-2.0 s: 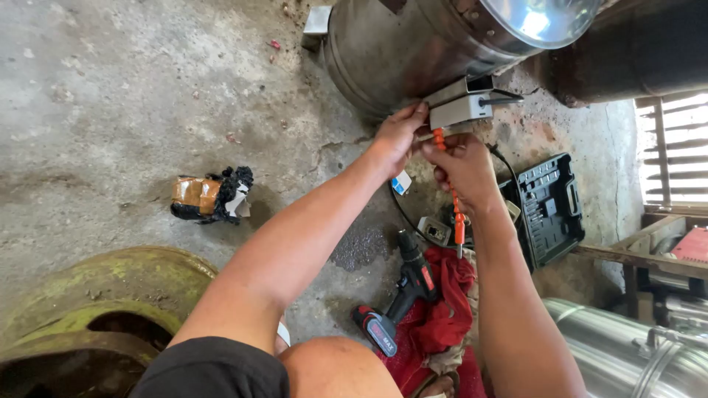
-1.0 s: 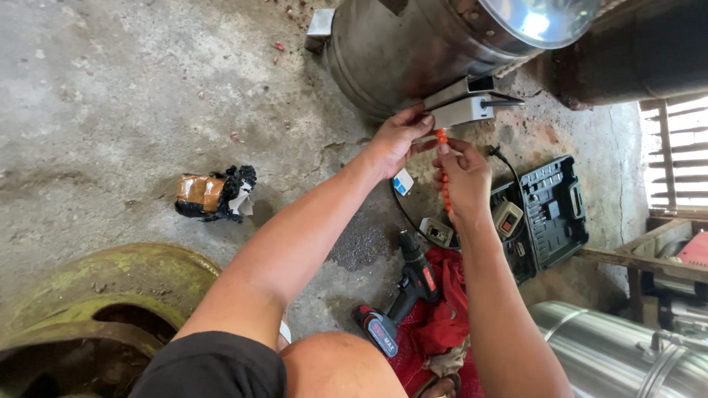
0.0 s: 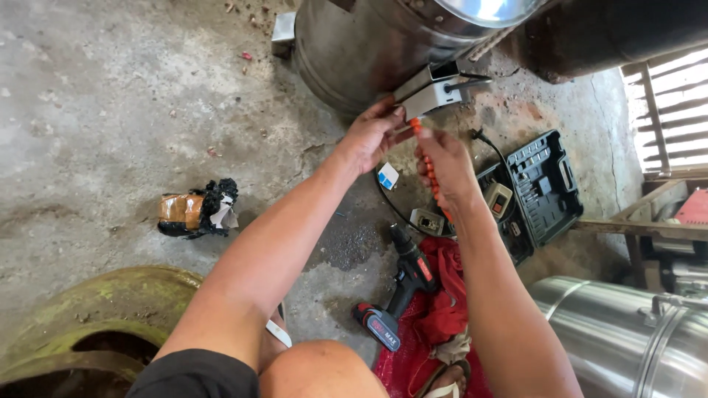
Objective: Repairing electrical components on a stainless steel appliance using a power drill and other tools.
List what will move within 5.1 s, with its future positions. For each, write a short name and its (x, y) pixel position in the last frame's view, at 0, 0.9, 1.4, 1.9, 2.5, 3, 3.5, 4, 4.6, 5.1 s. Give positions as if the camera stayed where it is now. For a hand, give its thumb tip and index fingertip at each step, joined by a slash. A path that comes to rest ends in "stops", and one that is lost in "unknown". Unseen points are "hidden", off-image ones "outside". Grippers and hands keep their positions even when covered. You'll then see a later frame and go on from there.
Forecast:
orange flexible screwdriver shaft: (430, 175) (429, 180) (429, 182) (420, 170) (426, 195) (435, 182) (424, 166) (424, 160) (422, 150) (413, 158)
right hand: (426, 128)/(418, 139) (429, 122)/(422, 135) (412, 140)/(415, 145) (412, 177)/(422, 158) (426, 194)/(433, 178) (431, 201)/(440, 178) (434, 182)/(427, 168) (432, 178)/(429, 182) (426, 171)/(426, 175) (425, 163)/(416, 173)

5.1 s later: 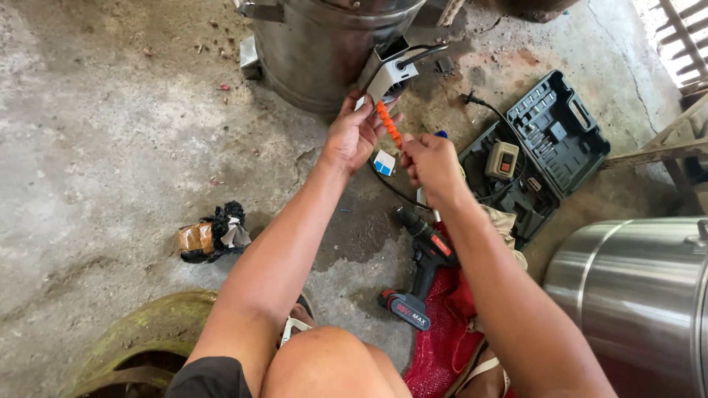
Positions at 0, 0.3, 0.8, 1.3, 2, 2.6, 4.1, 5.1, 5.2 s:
orange flexible screwdriver shaft: (396, 136) (395, 127) (395, 132) (406, 139) (387, 110) (389, 112) (394, 133) (381, 112) (402, 183)
white switch box with black cable: (389, 80) (389, 79) (385, 79) (389, 81) (390, 81) (386, 80) (380, 82) stops
left hand: (368, 98)/(363, 91) (368, 100)/(359, 90) (367, 99)/(358, 88) (371, 97)/(363, 88) (374, 99)/(368, 89) (368, 98)/(364, 91) (359, 99)/(356, 103) stops
right hand: (408, 138)/(403, 151) (397, 140)/(405, 142) (396, 128)/(392, 138) (407, 116)/(399, 132) (386, 121)/(390, 126) (400, 106)/(394, 121) (390, 107)/(386, 114) (388, 128)/(389, 121) (384, 121)/(381, 119)

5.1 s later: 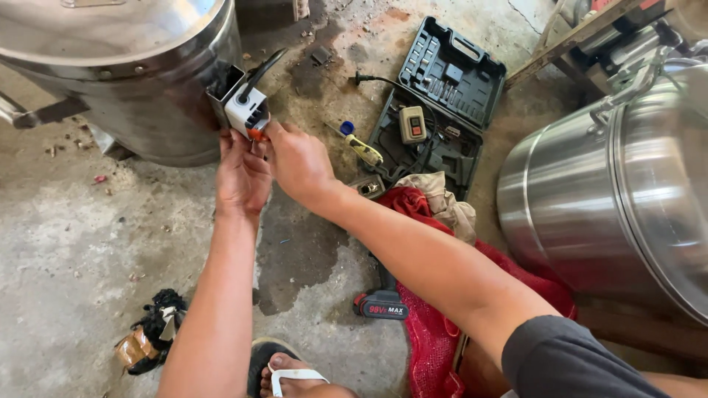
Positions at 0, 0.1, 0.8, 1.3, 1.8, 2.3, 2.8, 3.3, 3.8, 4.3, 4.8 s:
orange flexible screwdriver shaft: (258, 135) (315, 193) (265, 158) (255, 143) (220, 143) (229, 138) (220, 145) (216, 151) (223, 145) (260, 207) (243, 143)
white switch box with black cable: (247, 111) (246, 106) (257, 114) (266, 113) (257, 112) (224, 109) (235, 116) (249, 114) (260, 107) (255, 112) (260, 104)
left hand: (233, 132)/(230, 132) (236, 134)/(236, 131) (227, 124)/(232, 136) (220, 150)/(228, 140) (196, 150)/(205, 128) (160, 152)/(181, 140) (185, 150)/(187, 131) (187, 143)/(197, 135) (196, 134)/(201, 131) (196, 141)/(195, 130) (196, 144)/(200, 126)
right hand: (272, 147)/(271, 140) (266, 142)/(264, 139) (256, 145)/(259, 152) (261, 149)/(266, 157) (223, 140)/(222, 165) (239, 148)/(231, 132) (224, 153)/(230, 165) (211, 165)/(217, 161) (224, 161)/(227, 154) (218, 156)/(223, 158) (241, 161)/(242, 173)

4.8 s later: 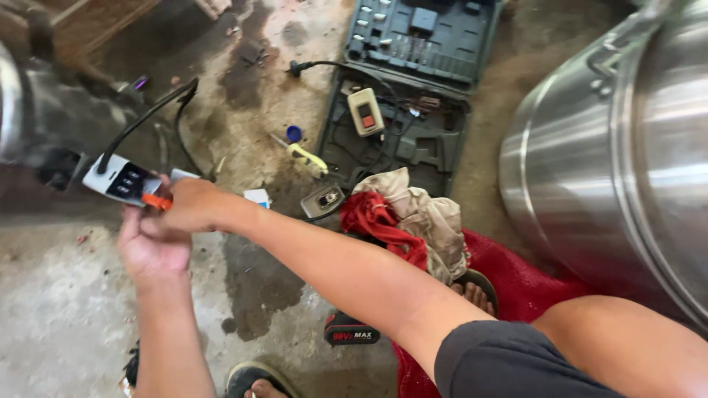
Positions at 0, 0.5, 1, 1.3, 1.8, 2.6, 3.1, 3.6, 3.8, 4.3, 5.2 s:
orange flexible screwdriver shaft: (158, 202) (400, 59) (410, 99) (455, 148) (429, 75) (278, 164) (217, 155) (124, 126) (130, 127) (139, 132) (108, 145)
left hand: (138, 203)/(137, 183) (138, 206)/(147, 194) (196, 205)/(203, 203) (223, 198)/(228, 195) (288, 163)/(292, 159) (214, 157)/(207, 141) (164, 185)/(150, 172) (109, 221)/(94, 211) (111, 219)/(98, 207) (111, 217)/(106, 206) (111, 215)/(111, 207)
right hand: (149, 229)/(177, 225) (398, 85)/(396, 87) (411, 112)/(417, 113) (433, 102)/(438, 105) (427, 93)/(424, 88) (230, 149)/(218, 131) (168, 184)/(172, 166) (107, 150)/(106, 136) (110, 150)/(106, 138) (102, 153)/(102, 141) (91, 154)/(105, 147)

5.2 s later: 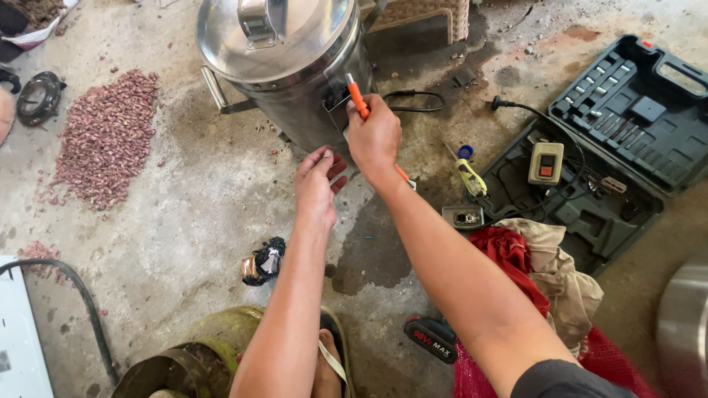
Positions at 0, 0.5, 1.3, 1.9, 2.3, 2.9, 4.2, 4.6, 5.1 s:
orange flexible screwdriver shaft: (360, 105) (390, 115) (402, 204) (400, 172) (407, 166) (391, 120) (401, 132) (409, 148) (406, 132)
white switch box with black cable: (347, 134) (357, 127) (337, 131) (338, 136) (346, 133) (362, 135) (383, 131) stops
left hand: (330, 151)/(329, 147) (331, 155)/(329, 150) (323, 139)/(328, 147) (327, 143)/(331, 143) (339, 143)/(347, 133) (339, 149)/(318, 131) (363, 126)/(377, 117) (369, 135)/(378, 128) (368, 97)/(373, 95)
right hand: (349, 106)/(355, 106) (370, 121)/(368, 132) (380, 174)/(382, 174) (394, 187)/(392, 189) (390, 174)/(388, 172) (373, 130)/(373, 128) (381, 131)/(379, 127) (380, 137)/(385, 128) (383, 134)/(400, 127)

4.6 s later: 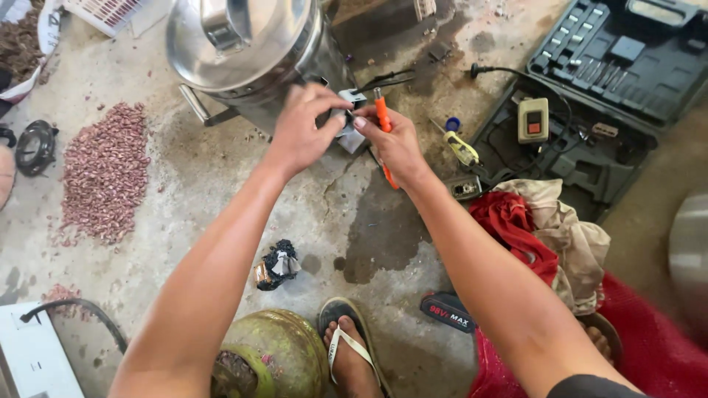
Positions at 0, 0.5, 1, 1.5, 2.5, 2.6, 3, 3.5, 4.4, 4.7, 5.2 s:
orange flexible screwdriver shaft: (384, 127) (377, 111) (368, 114) (373, 123) (420, 141) (424, 146) (421, 132) (420, 142) (419, 159) (415, 121) (388, 132)
left hand: (342, 121)/(350, 112) (333, 84)/(339, 83) (340, 88)/(344, 85) (347, 92)/(349, 86) (367, 82)/(372, 68) (380, 82)/(387, 81) (379, 80)/(392, 68) (380, 80)/(390, 73) (376, 68)/(384, 68) (362, 81)/(364, 81) (356, 75)/(361, 76)
right hand: (354, 122)/(357, 112) (355, 117)/(370, 108) (361, 127)/(369, 118) (358, 129)/(365, 133) (400, 112)/(406, 110) (403, 113)/(414, 111) (408, 108)/(418, 108) (407, 106)/(403, 107) (411, 102)/(392, 120) (455, 77)/(443, 86) (438, 111)/(418, 114)

